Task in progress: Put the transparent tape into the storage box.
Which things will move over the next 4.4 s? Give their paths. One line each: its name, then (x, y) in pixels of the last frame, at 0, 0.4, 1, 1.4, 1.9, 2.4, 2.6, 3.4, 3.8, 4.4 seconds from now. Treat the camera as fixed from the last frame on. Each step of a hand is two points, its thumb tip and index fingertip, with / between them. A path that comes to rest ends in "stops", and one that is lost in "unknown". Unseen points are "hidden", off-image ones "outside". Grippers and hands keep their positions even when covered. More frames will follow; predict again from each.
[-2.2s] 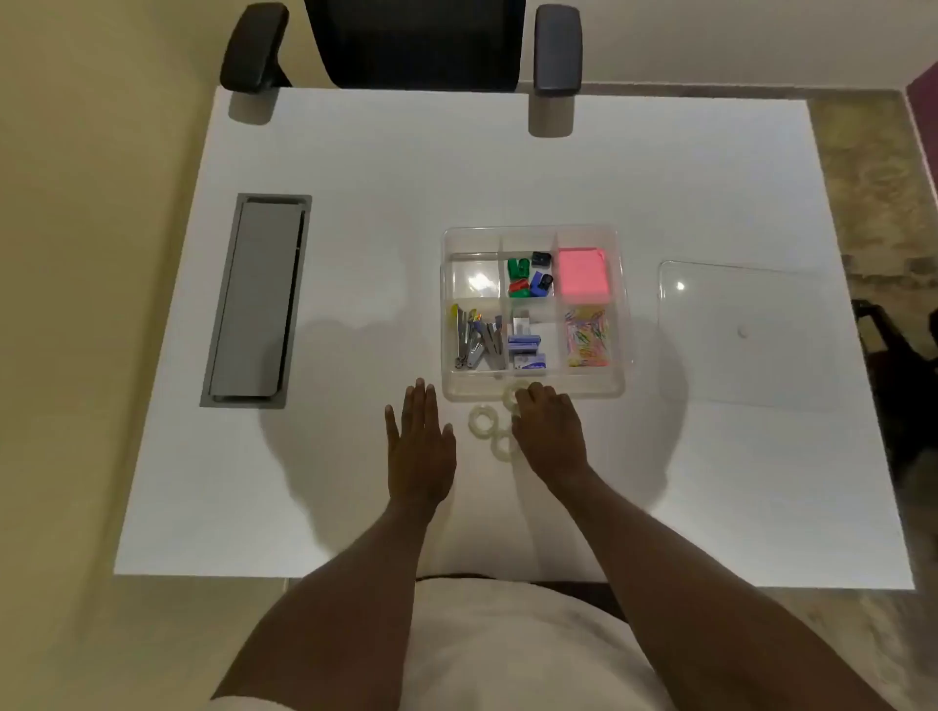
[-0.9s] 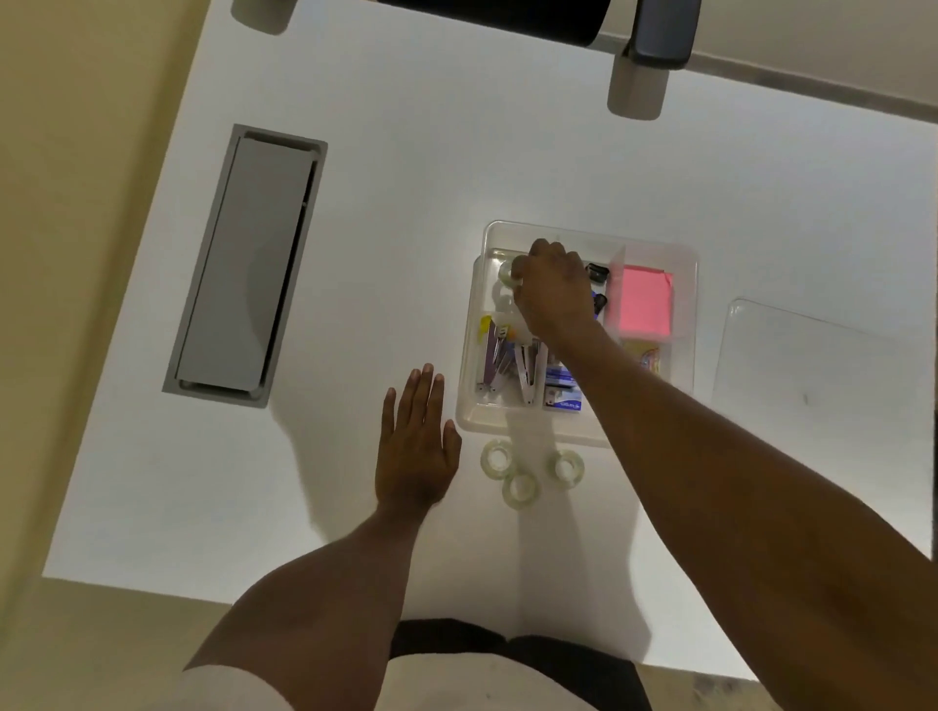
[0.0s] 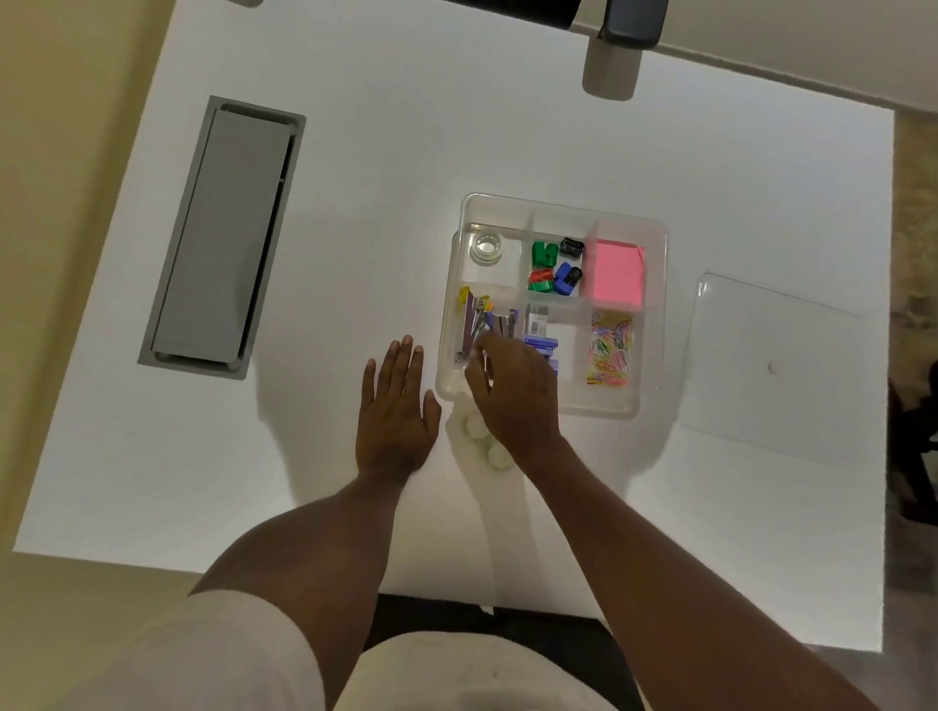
transparent tape roll: (478, 425) (480, 426) (461, 393) (503, 256) (496, 250) (505, 256) stops
transparent tape roll: (539, 425) (539, 425) (539, 425) (539, 425) (539, 425) (539, 425) (537, 420) (525, 400) (520, 391) (493, 248)
left hand: (426, 392)/(413, 349) (430, 390)/(413, 349) (432, 390)/(416, 349) (426, 392)/(412, 348) (427, 393)/(413, 349) (420, 372)/(406, 327) (438, 406)/(427, 362) (425, 393)/(411, 349) stops
right hand: (477, 355)/(480, 353) (471, 439)/(493, 413) (444, 414)/(469, 375) (489, 272)/(502, 239) (512, 268)/(512, 246) (486, 272)/(492, 267) (519, 368)/(526, 368) (548, 462)/(549, 424) (508, 408)/(519, 371) (481, 260)/(495, 234)

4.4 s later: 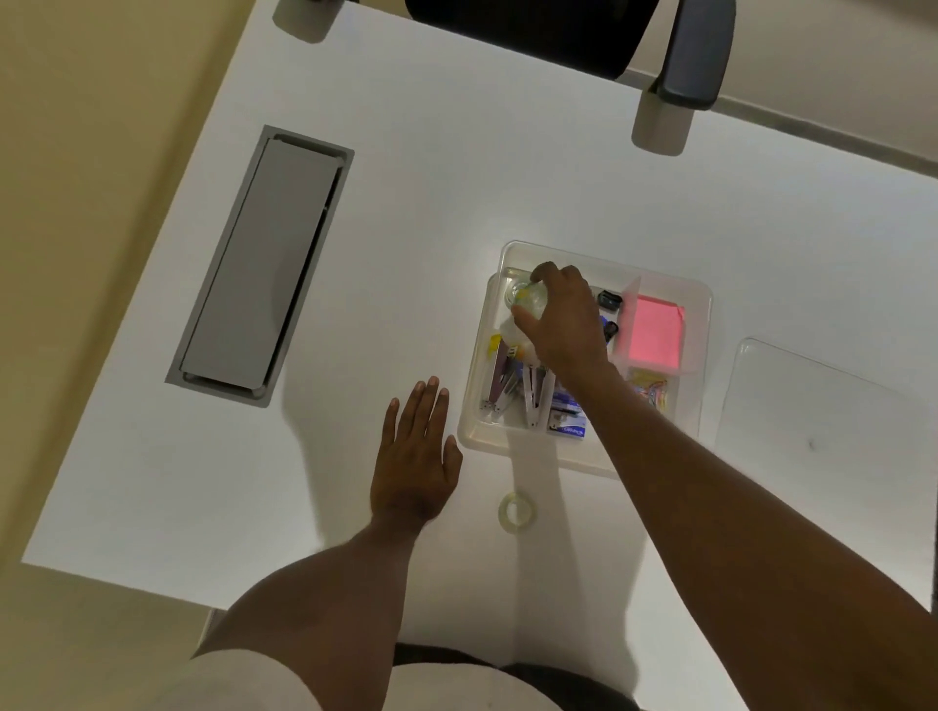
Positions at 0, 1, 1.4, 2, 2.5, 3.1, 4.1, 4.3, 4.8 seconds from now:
transparent tape roll: (531, 301) (514, 311) (514, 311) (514, 311) (514, 311) (514, 311) hidden hidden hidden
transparent tape roll: (516, 512) (516, 512) (514, 519) (515, 482) (554, 331) (540, 305) hidden hidden hidden
right hand: (517, 310)/(533, 285) (483, 415)/(490, 408) (493, 522)/(519, 486) (497, 504)/(527, 466) (538, 349)/(561, 312) (542, 309)/(554, 284) (550, 296)/(535, 282) (545, 300)/(532, 289) (543, 297)/(517, 277)

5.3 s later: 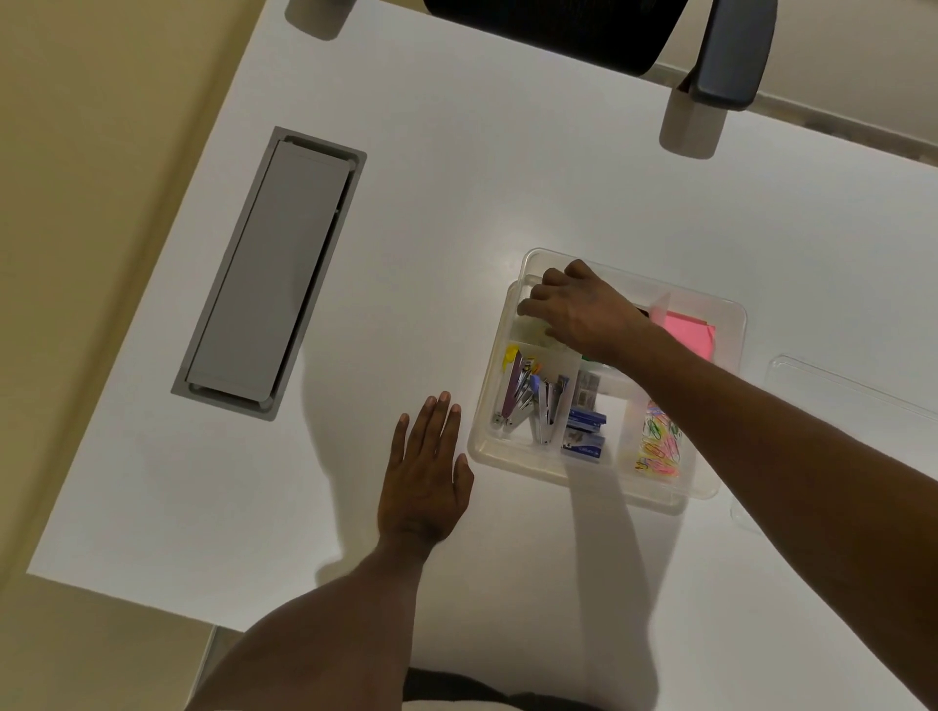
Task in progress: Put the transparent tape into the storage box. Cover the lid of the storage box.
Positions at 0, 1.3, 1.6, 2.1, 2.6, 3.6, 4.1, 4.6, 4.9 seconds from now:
left hand: (462, 454)/(450, 406) (463, 454)/(452, 406) (461, 457)/(452, 406) (549, 362)/(545, 326) (561, 330)/(556, 326) (521, 394)/(523, 356) (647, 457)/(663, 417) (790, 472)/(794, 431) (792, 464)/(777, 424)
right hand: (553, 333)/(529, 311) (571, 338)/(547, 318) (576, 346)/(550, 309) (550, 416)/(572, 357) (542, 419)/(577, 355) (596, 470)/(630, 439) (739, 511)/(762, 501) (876, 521)/(904, 515) (929, 509)/outside

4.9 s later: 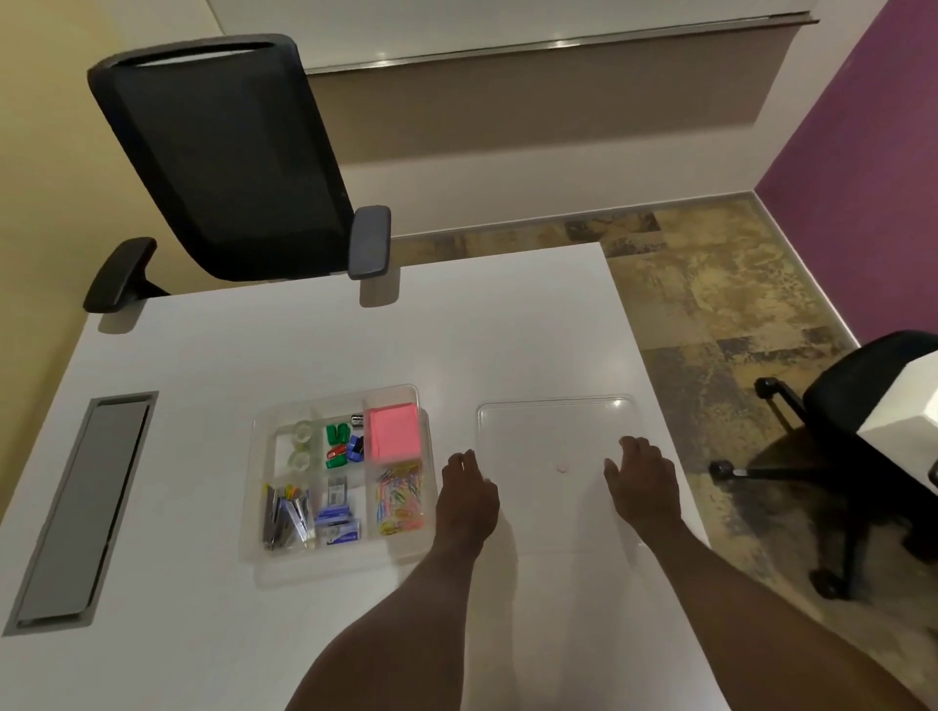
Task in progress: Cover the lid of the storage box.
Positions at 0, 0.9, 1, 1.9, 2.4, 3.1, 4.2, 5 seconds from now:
clear plastic lid: (561, 471) (561, 468) (561, 458) (320, 400) (274, 414) (320, 467) (338, 471) (341, 469)
left hand: (481, 481)/(472, 456) (469, 475)/(471, 471) (462, 462)/(469, 454) (191, 424)/(203, 409) (155, 435)/(167, 427) (232, 470)/(228, 468) (253, 479)/(253, 479) (296, 427)/(263, 405)
right hand: (610, 471)/(626, 459) (635, 448)/(647, 437) (638, 441)/(645, 430) (433, 378)/(430, 376) (394, 391)/(393, 387) (408, 435)/(409, 433) (415, 439)/(425, 438) (382, 419)/(399, 378)

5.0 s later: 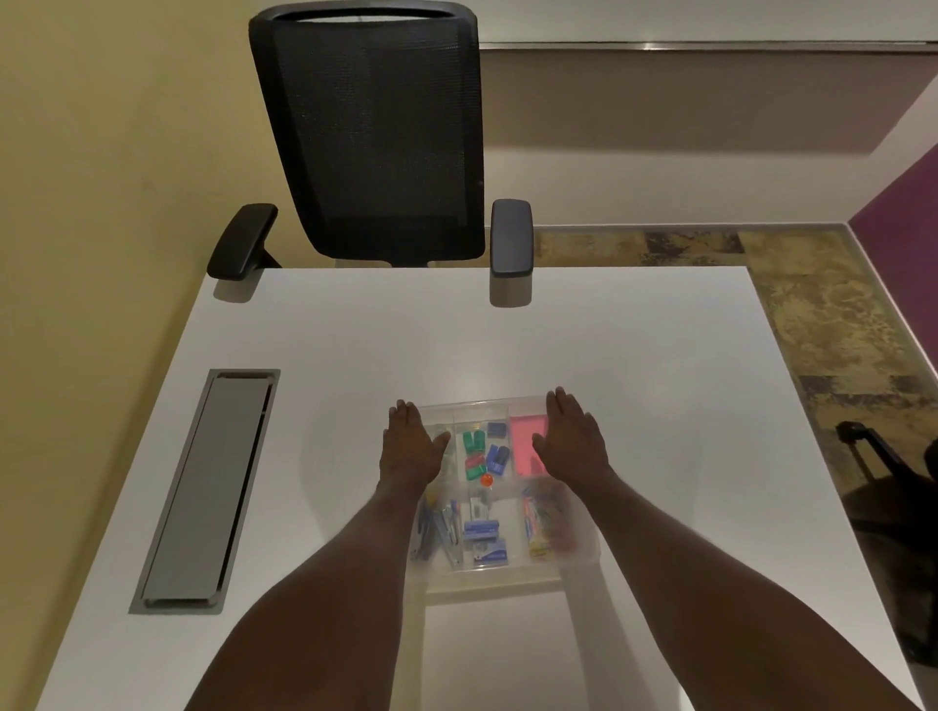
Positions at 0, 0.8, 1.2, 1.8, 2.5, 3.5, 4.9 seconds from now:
left hand: (444, 431)/(405, 402) (480, 457)/(459, 399) (520, 485)/(496, 411) (521, 486)/(497, 413) (487, 540)/(480, 503) (445, 571)/(410, 517) (457, 523)/(436, 474)
right hand: (537, 434)/(555, 391) (548, 439)/(554, 396) (557, 478)/(565, 452) (564, 538)/(572, 498) (526, 554)/(533, 512) (483, 611)/(486, 540) (514, 531)/(530, 489)

